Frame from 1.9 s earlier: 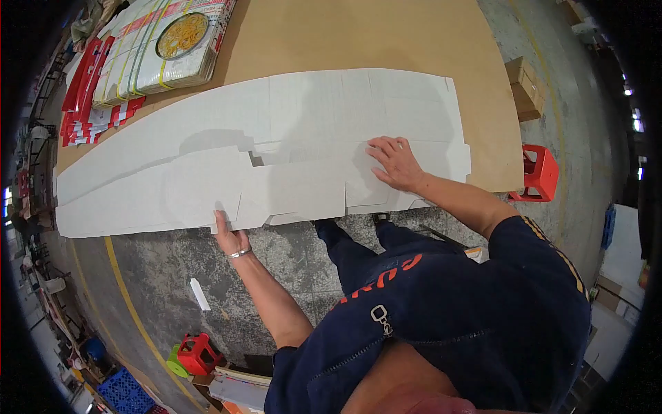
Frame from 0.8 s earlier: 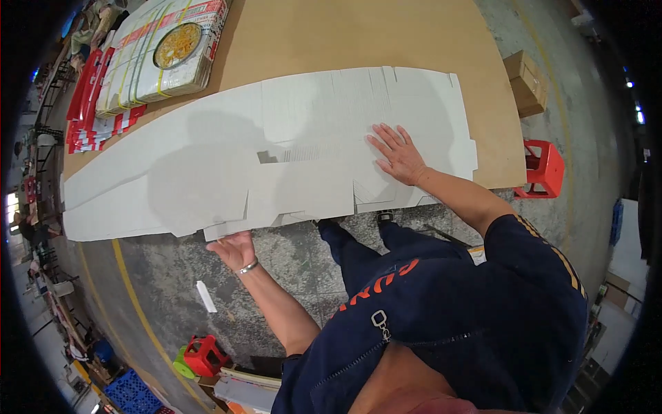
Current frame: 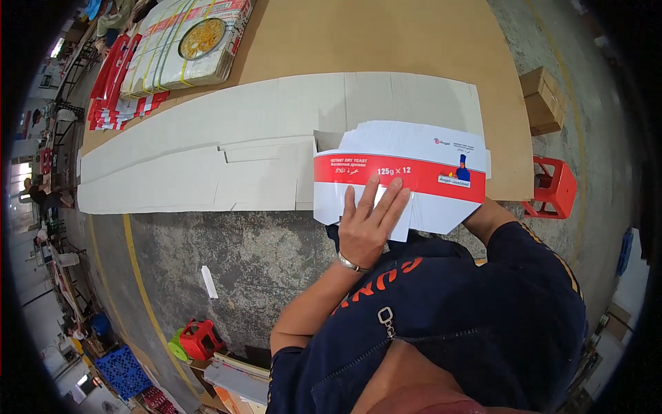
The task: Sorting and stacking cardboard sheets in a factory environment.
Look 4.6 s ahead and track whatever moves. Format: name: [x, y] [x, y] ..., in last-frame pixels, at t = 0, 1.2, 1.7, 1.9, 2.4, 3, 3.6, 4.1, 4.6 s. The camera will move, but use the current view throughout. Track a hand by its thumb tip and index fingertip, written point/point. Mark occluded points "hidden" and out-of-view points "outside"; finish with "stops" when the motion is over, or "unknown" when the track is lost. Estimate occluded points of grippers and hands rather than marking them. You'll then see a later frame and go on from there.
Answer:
fanned stack of white die-cut carton blanks: [367, 171] [366, 175] [337, 174] [334, 170] [338, 173] [358, 171] [344, 169] [295, 167] [256, 172]
left hand: [385, 211]/[398, 188] [357, 214]/[355, 188] [252, 193]/[250, 186] [271, 198]/[260, 195] [251, 188]/[249, 185] [255, 192]/[250, 191] [243, 193]/[248, 193] [245, 189]/[249, 185] [213, 201]/[228, 186]

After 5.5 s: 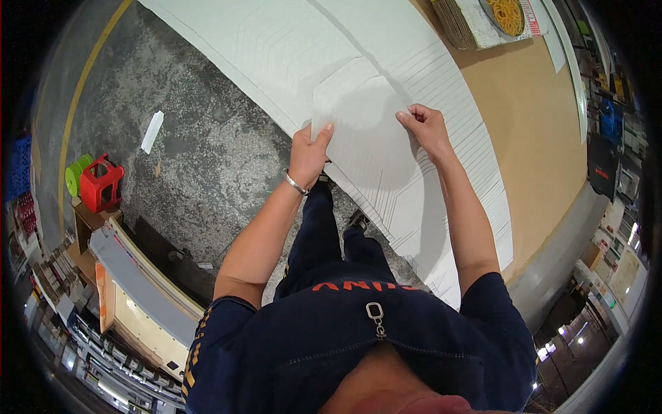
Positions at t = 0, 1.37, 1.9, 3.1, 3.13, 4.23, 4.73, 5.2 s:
fanned stack of white die-cut carton blanks: [385, 176] [422, 224] [425, 227] [377, 157] [378, 156] [384, 164] [386, 169] [386, 172]
left hand: [331, 125]/[337, 126] [373, 182]/[362, 170] [367, 172]/[362, 166] [300, 119]/[288, 117] [306, 118]/[296, 116] [313, 116]/[295, 113] [322, 118]/[293, 112] [326, 122]/[293, 113]
right hand: [399, 114]/[401, 120] [448, 259]/[469, 252] [448, 260]/[468, 252] [383, 93]/[383, 97] [383, 94]/[382, 97] [401, 111]/[405, 117] [401, 113]/[404, 114] [404, 118]/[408, 107]

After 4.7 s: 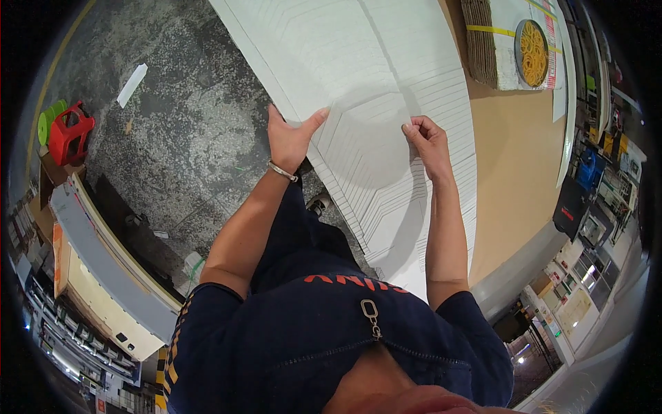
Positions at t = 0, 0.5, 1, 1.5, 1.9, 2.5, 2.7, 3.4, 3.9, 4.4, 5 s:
fanned stack of white die-cut carton blanks: [376, 178] [375, 180] [373, 188] [375, 188] [374, 188] [376, 191] [376, 190] [375, 190] [375, 191] [378, 195] [378, 197]
left hand: [325, 112]/[294, 98] [328, 117]/[295, 99] [326, 124]/[291, 101] [330, 136]/[303, 113] [323, 133]/[301, 113] [334, 137]/[307, 114] [330, 136]/[304, 112] [333, 134]/[308, 108] [331, 131]/[301, 108] [340, 145]/[303, 116] [340, 142]/[303, 117]
right hand: [404, 126]/[405, 127] [406, 131]/[411, 121] [406, 139]/[410, 130] [406, 142]/[409, 137] [406, 140]/[408, 137] [406, 142]/[409, 136] [407, 142]/[409, 136] [407, 145]/[410, 138] [407, 146]/[410, 141] [409, 151]/[415, 139] [410, 153]/[411, 153]

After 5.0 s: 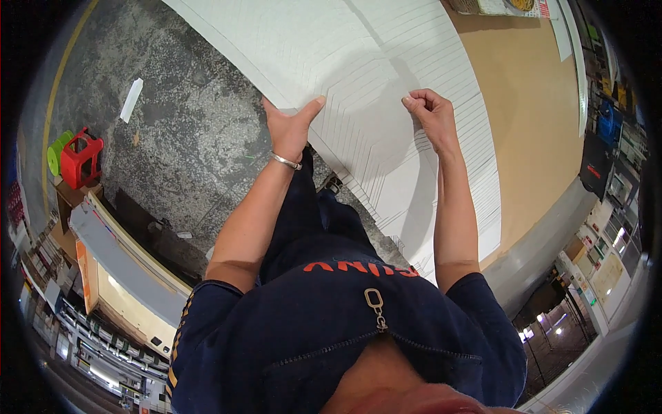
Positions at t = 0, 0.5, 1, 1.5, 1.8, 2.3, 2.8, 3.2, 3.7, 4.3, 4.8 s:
fanned stack of white die-cut carton blanks: [378, 153] [379, 153] [380, 153] [379, 155] [379, 157] [386, 167] [387, 165] [389, 163] [392, 173] stops
left hand: [322, 99]/[282, 83] [321, 100]/[280, 86] [323, 104]/[277, 86] [326, 106]/[282, 88] [324, 104]/[279, 87] [337, 123]/[299, 102] [336, 118]/[299, 101] [338, 120]/[289, 103] [348, 134]/[313, 115] [351, 140]/[313, 121] [356, 142]/[321, 122]
right hand: [405, 100]/[408, 101] [405, 102]/[408, 103] [405, 102]/[408, 101] [407, 110]/[411, 106] [407, 109]/[410, 104] [414, 122]/[417, 118] [415, 120]/[417, 120] [418, 123]/[419, 115] [423, 134]/[425, 126] [425, 136]/[429, 124] [426, 148]/[430, 137]

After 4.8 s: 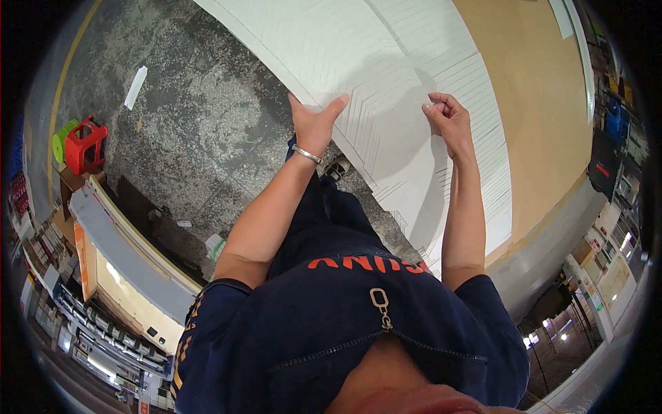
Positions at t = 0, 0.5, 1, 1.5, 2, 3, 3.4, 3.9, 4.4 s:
fanned stack of white die-cut carton blanks: [391, 139] [395, 143] [398, 149] [399, 149] [399, 149] [403, 155] [400, 154] [396, 156] [398, 149]
left hand: [346, 97]/[310, 81] [352, 105]/[313, 87] [358, 114]/[315, 93] [360, 116]/[322, 98] [362, 120]/[321, 97] [370, 134]/[336, 108] [366, 129]/[333, 107] [359, 119]/[343, 115] [364, 119]/[319, 103]
right hand: [424, 108]/[428, 99] [428, 112]/[432, 102] [430, 118]/[436, 105] [431, 123]/[436, 112] [430, 124]/[436, 113] [437, 134]/[442, 124] [435, 137]/[441, 126] [425, 137]/[435, 123] [434, 141]/[438, 128]

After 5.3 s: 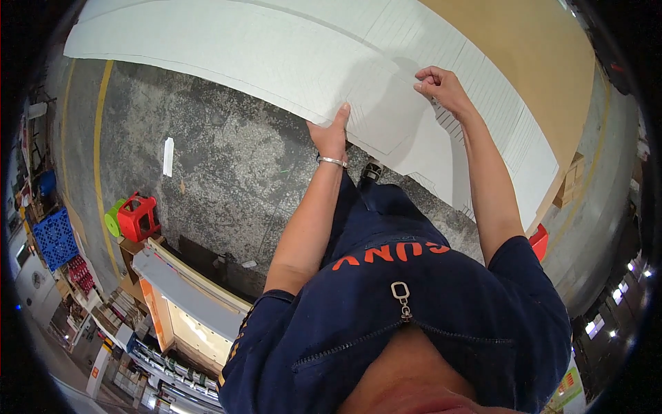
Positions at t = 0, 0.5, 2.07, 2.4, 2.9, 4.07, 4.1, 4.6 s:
fanned stack of white die-cut carton blanks: [388, 116] [389, 117] [394, 121] [394, 120] [394, 121] [459, 154] [459, 154] [465, 161]
left hand: [348, 107]/[317, 104] [353, 110]/[325, 104] [359, 115]/[334, 106] [355, 112]/[336, 107] [357, 115]/[338, 108] [500, 120]/[508, 99] [506, 115]/[516, 93] [522, 135]/[529, 116]
right hand: [416, 87]/[418, 80] [419, 88]/[420, 82] [424, 84]/[425, 76] [418, 84]/[420, 77] [420, 86]/[420, 79] [488, 240]/[484, 246] [486, 238]/[480, 242] [475, 225]/[468, 220]

